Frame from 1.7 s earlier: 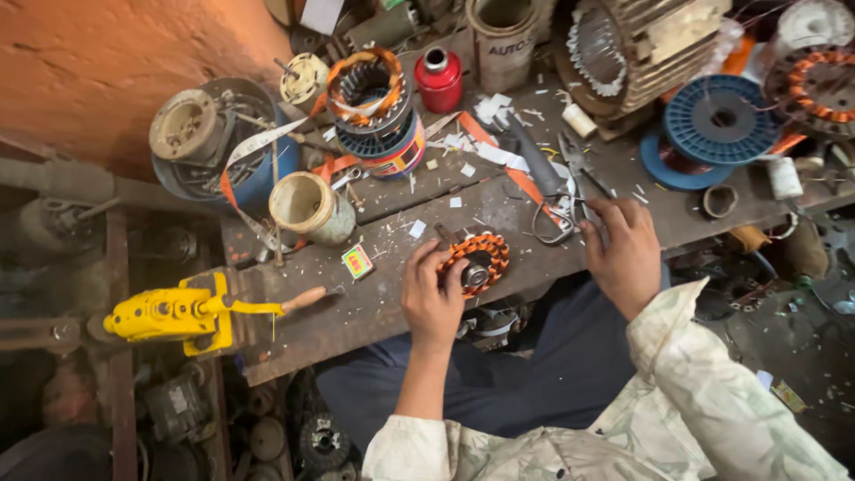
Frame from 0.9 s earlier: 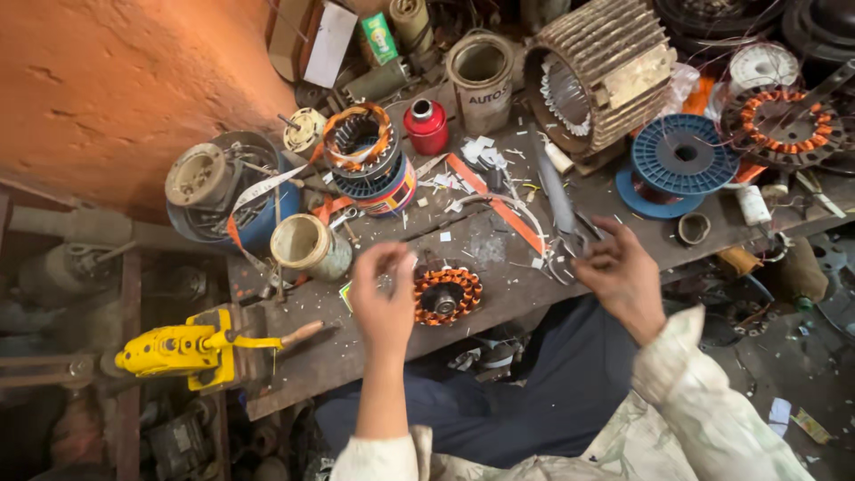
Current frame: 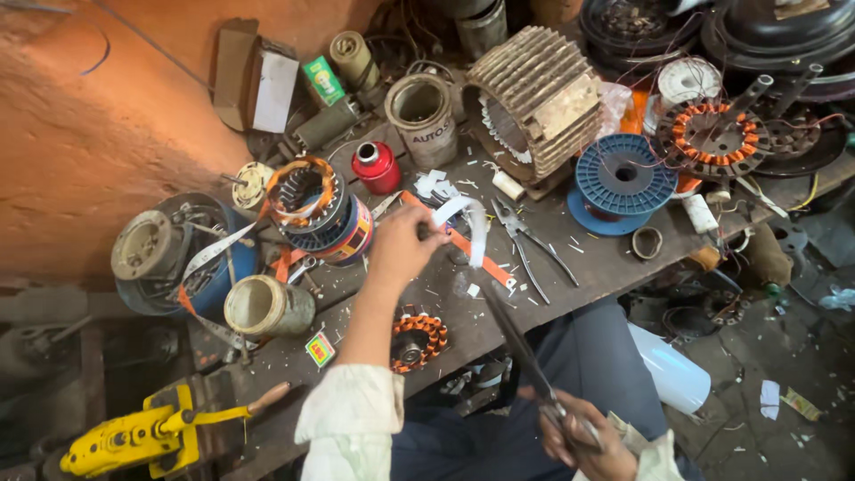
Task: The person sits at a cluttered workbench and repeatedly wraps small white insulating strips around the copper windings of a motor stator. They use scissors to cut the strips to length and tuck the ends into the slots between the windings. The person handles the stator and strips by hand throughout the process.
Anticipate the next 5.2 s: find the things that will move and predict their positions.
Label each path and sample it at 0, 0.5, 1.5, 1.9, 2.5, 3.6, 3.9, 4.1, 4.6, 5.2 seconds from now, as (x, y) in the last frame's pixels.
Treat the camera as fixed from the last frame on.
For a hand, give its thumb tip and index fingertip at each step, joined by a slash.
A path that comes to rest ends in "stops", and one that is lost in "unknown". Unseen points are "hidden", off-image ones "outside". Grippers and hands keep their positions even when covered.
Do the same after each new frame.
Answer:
large metal scissors: (532, 371) (503, 302) (494, 296) (494, 294) (492, 290) (495, 295) (513, 283) (514, 290) (496, 296) (489, 298)
long white insulating strip: (470, 211) (498, 237) (481, 227) (479, 224) (500, 213) (506, 196) (500, 203) stops
small white insulation piece: hidden hidden hidden hidden hidden hidden (443, 246) (479, 322) (532, 441) (500, 435)
left hand: (443, 237)/(431, 230) (453, 252)/(452, 237) (446, 243)/(445, 237) (446, 243)/(444, 235) (447, 238)/(445, 233) (448, 242)/(447, 236) (446, 247)/(435, 230) (482, 326)/(483, 309) (525, 448)/(521, 436) (497, 434)/(492, 426)
right hand: (569, 420)/(528, 393) (512, 360)/(498, 323) (501, 354)/(487, 311) (504, 354)/(487, 312) (503, 345)/(488, 308) (506, 353)/(490, 316) (518, 333)/(518, 303) (540, 331)/(540, 286) (528, 315)/(518, 283) (512, 445)/(503, 422)

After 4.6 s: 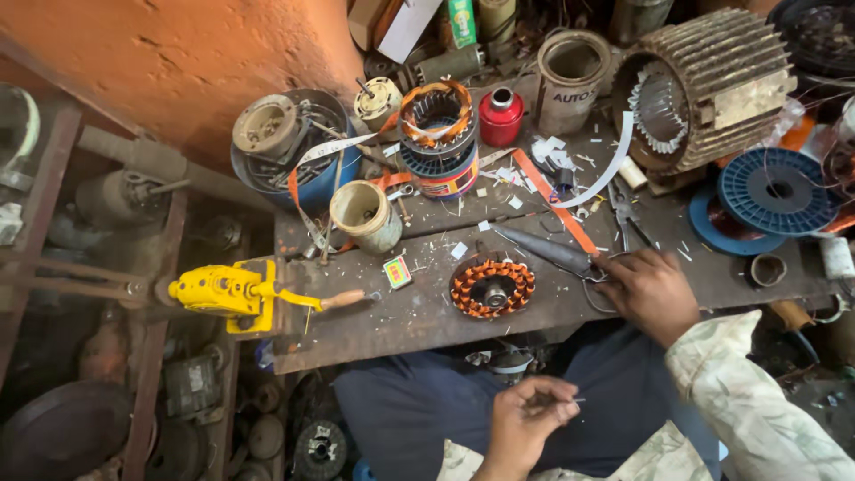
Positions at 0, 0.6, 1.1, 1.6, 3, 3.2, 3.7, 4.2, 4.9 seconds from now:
small white insulation piece: (576, 401) (549, 385) (536, 391) (531, 390) (562, 388) (530, 377) (539, 384) (523, 375) (524, 383)
left hand: (567, 404)/(565, 394) (543, 384)/(539, 377) (528, 392)/(531, 387) (523, 387)/(520, 384) (516, 392)/(506, 374) (534, 397)/(520, 374) (531, 389)/(531, 379) (515, 372)/(515, 374) (516, 386)/(514, 373)
right hand: (598, 287)/(598, 254) (562, 394)/(558, 371) (557, 414)/(545, 388) (545, 399)/(544, 384) (566, 400)/(564, 384) (548, 398)/(541, 377) (550, 400)/(553, 387) (533, 388)/(534, 371) (538, 390)/(541, 378)

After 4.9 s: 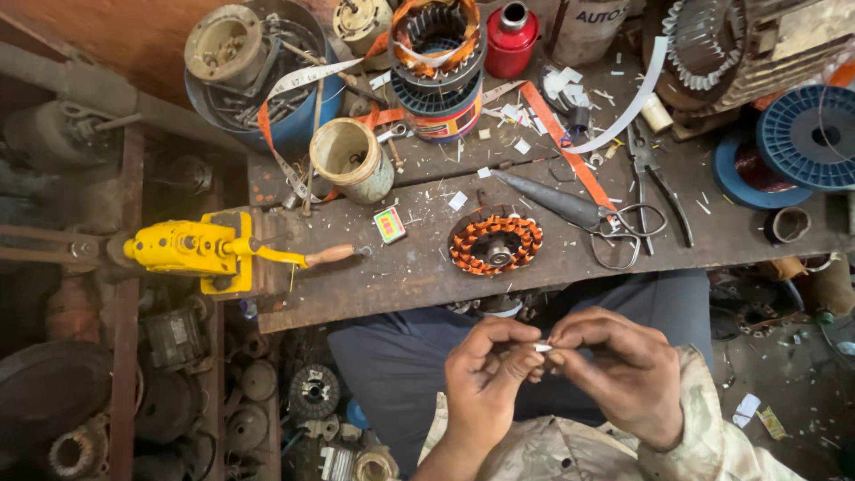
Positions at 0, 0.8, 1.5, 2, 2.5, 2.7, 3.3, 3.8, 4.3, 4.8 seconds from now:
small copper-wound stator with shaft: (496, 243) (496, 243) (495, 244) (506, 250) (512, 250) (513, 248) (515, 247) (507, 245) (503, 255) (506, 263)
small white insulation piece: (542, 347) (537, 339) (509, 221) (507, 229) (514, 242) (516, 242) (512, 248) (504, 243) (503, 253) (511, 263)
left hand: (534, 352)/(530, 337) (528, 336)/(526, 336) (496, 240)/(477, 216) (492, 240)/(490, 229) (495, 261)/(500, 249) (501, 260)/(507, 247) (505, 260)/(513, 244) (507, 253)/(488, 249) (502, 254)/(487, 258) (514, 265)/(494, 268)
right hand: (558, 355)/(562, 343) (546, 351)/(556, 335) (517, 237)/(518, 221) (522, 249)/(515, 227) (529, 257)/(527, 240) (529, 262)/(525, 245) (534, 271)/(525, 244) (529, 252)/(535, 219) (514, 263)/(519, 240) (524, 272)/(531, 254)

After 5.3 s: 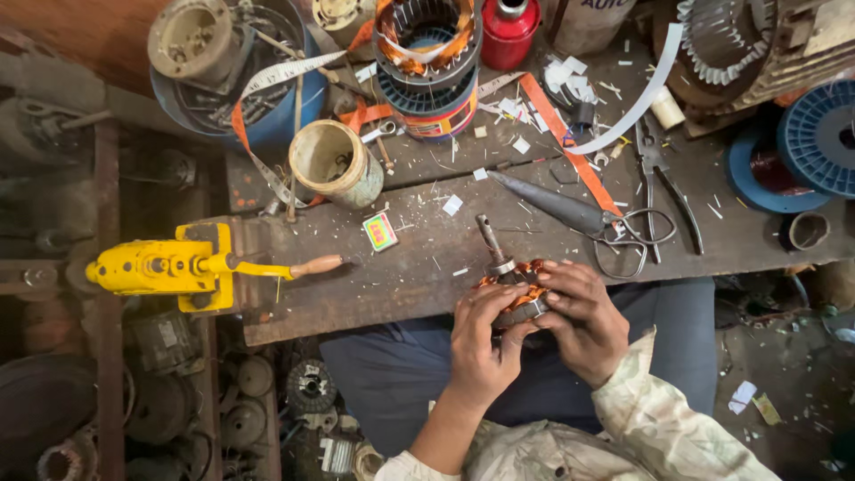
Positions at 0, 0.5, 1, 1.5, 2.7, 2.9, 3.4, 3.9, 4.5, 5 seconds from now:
small copper-wound stator with shaft: (520, 299) (522, 297) (520, 289) (509, 279) (518, 292) (525, 297) (536, 290) (539, 271) (547, 258) (534, 250)
left hand: (535, 320)/(510, 292) (537, 321)/(535, 289) (528, 313)/(531, 282) (512, 287)/(514, 263) (532, 319)/(505, 288) (540, 330)/(523, 300) (557, 323)/(543, 283) (537, 287)/(544, 247) (549, 277)/(565, 236) (541, 256)/(524, 249)
right hand: (532, 317)/(554, 299) (528, 319)/(551, 298) (526, 303)/(546, 292) (537, 291)/(526, 277) (558, 337)/(545, 322) (555, 342)/(547, 326) (558, 339)/(553, 326) (557, 292)/(556, 281) (578, 271)/(575, 262) (558, 261)/(557, 249)

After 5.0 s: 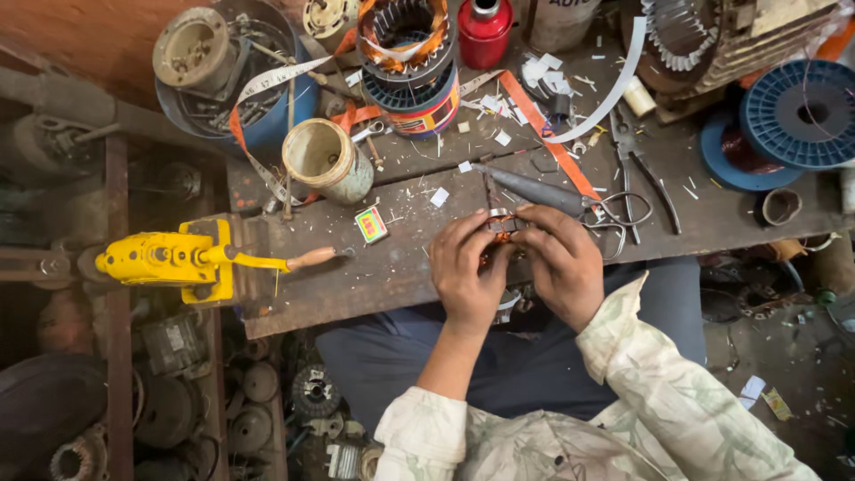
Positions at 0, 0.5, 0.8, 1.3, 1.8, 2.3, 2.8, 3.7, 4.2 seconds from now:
small copper-wound stator with shaft: (504, 234) (501, 232) (503, 229) (499, 227) (499, 227) (499, 228) (506, 237) (516, 248) (520, 248)
large metal scissors: (566, 202) (566, 202) (566, 202) (566, 202) (566, 202) (566, 202) (566, 202) (557, 207) (586, 205)
left hand: (512, 241)/(492, 232) (505, 243)/(493, 234) (494, 241)/(490, 232) (498, 240)/(488, 231) (490, 242)/(491, 231) (490, 241)/(481, 238) (506, 257)/(488, 221) (532, 263)/(514, 229) (540, 262)/(522, 228)
right hand: (528, 244)/(523, 232) (522, 247)/(517, 235) (522, 246)/(516, 233) (519, 244)/(515, 230) (523, 243)/(516, 230) (520, 244)/(516, 233) (566, 233)/(561, 216) (546, 192)/(544, 170) (582, 224)/(576, 175)

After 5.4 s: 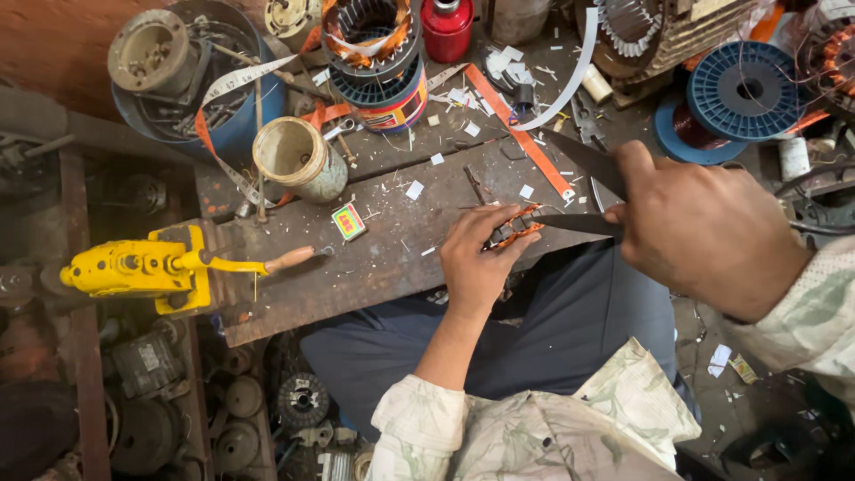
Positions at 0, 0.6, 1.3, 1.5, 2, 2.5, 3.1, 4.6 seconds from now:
small copper-wound stator with shaft: (508, 230) (510, 230) (521, 234) (520, 234) (514, 233) (469, 225) stops
large metal scissors: (628, 203) (624, 205) (618, 201) (632, 208) (650, 236) (593, 179) (552, 166) (552, 166)
left hand: (534, 235)/(513, 210) (535, 237)/(515, 211) (546, 246)/(530, 217) (547, 244)/(530, 216) (537, 246)/(516, 215) (461, 223)/(441, 200) (473, 238)/(455, 208) (470, 240)/(458, 234)
right hand: (616, 218)/(640, 176) (607, 217)/(629, 178) (625, 205)/(610, 151) (626, 218)/(629, 171) (652, 257)/(641, 238) (572, 175)/(586, 108) (503, 211)/(492, 184) (485, 226)/(471, 209)

